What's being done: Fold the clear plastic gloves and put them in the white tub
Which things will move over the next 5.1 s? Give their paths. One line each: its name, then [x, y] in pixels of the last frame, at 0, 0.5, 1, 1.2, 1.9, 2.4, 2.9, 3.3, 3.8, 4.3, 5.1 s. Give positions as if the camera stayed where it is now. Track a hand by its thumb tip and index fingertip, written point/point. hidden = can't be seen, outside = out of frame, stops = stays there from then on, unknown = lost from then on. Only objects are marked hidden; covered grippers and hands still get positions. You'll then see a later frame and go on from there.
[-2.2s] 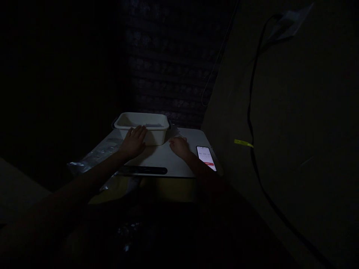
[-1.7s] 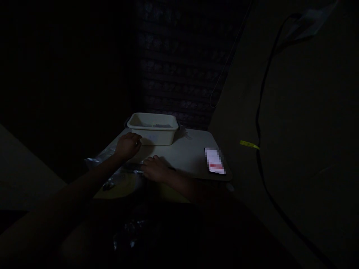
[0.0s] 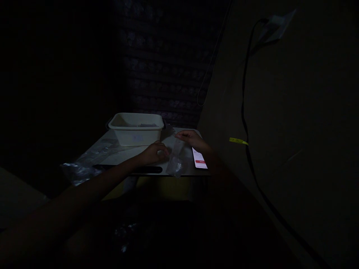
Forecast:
clear plastic glove: [177, 155] [185, 157] [167, 150] [160, 155] [164, 165] [172, 163] [170, 160] stops
left hand: [166, 155]/[168, 156] [173, 154]/[176, 154] [158, 157]/[163, 155] [157, 169]/[159, 167] [155, 168]/[157, 159] [167, 169]/[168, 159] [164, 168]/[165, 157] [144, 159]/[140, 160] [161, 174]/[164, 163] [162, 180]/[163, 168] [165, 170]/[165, 161]
right hand: [177, 137]/[175, 138] [183, 138]/[180, 140] [188, 139]/[187, 132] [186, 148]/[181, 146] [178, 160]/[177, 156] [187, 151]/[187, 153] [183, 157]/[178, 156] [186, 159]/[183, 159] [175, 163]/[171, 156] [166, 160]/[163, 154] [167, 149]/[165, 147]

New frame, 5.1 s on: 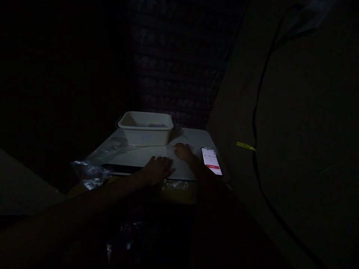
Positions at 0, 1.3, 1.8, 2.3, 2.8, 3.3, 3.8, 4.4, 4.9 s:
left hand: [173, 173]/[173, 163] [156, 155]/[153, 154] [158, 157]/[154, 157] [161, 145]/[160, 147] [164, 149]/[163, 154] [168, 148]/[168, 146] [170, 150]/[167, 153] [168, 151]/[168, 149] [176, 154]/[178, 148]
right hand: [176, 150]/[173, 148] [185, 165]/[180, 161] [179, 170]/[176, 165] [175, 172]/[172, 163] [169, 168]/[168, 160] [176, 173]/[174, 165] [173, 182]/[170, 173] [172, 180]/[169, 174] [190, 161]/[187, 158]

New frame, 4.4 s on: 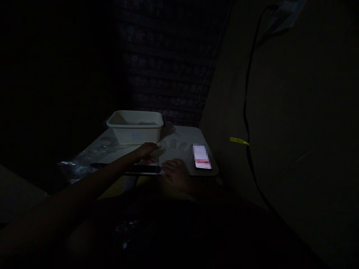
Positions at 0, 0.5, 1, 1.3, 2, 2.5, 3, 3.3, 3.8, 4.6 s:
clear plastic glove: [170, 155] [173, 158] stops
left hand: [159, 148]/[159, 147] [166, 151]/[169, 145] [164, 166]/[166, 155] [164, 167]/[166, 156] [159, 160]/[163, 151] [165, 160]/[168, 151] [177, 160]/[179, 152] [177, 160]/[176, 156] [174, 160]/[173, 156] [179, 160]/[180, 152]
right hand: [162, 176]/[160, 171] [181, 158]/[178, 155] unknown

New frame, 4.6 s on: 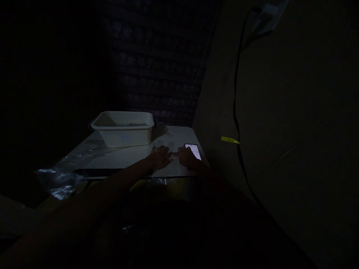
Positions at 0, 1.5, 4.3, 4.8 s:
left hand: [172, 161]/[172, 153] [147, 185]/[159, 165] [152, 161]/[152, 159] [154, 162]/[153, 160]
right hand: [179, 157]/[174, 156] [182, 175]/[174, 164] [179, 159]/[175, 158] [177, 161]/[175, 163]

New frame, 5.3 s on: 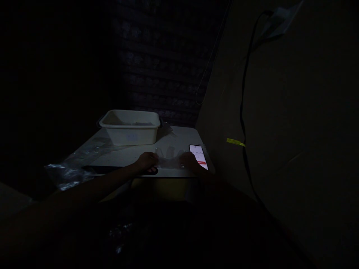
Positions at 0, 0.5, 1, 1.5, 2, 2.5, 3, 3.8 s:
left hand: [159, 160]/[159, 160] [158, 159]/[159, 162] [156, 156]/[155, 158] [167, 163]/[166, 154] [168, 166]/[168, 155] [170, 166]/[167, 154] [171, 172]/[171, 168] [173, 169]/[172, 170]

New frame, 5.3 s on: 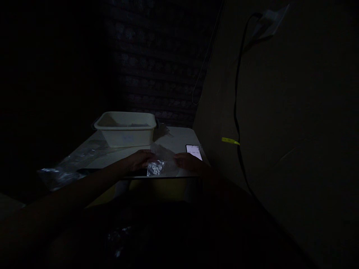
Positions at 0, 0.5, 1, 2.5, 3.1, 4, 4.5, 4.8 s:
clear plastic glove: [163, 161] [165, 161] [165, 162] [163, 163] [164, 164] [161, 163] [156, 153] [159, 148]
right hand: [177, 156]/[174, 158] [176, 160]/[175, 161] [177, 159]/[175, 157] [157, 169]/[161, 159] [165, 167]/[174, 157] [169, 150]/[168, 150] [165, 148]/[163, 150] [162, 154]/[164, 154]

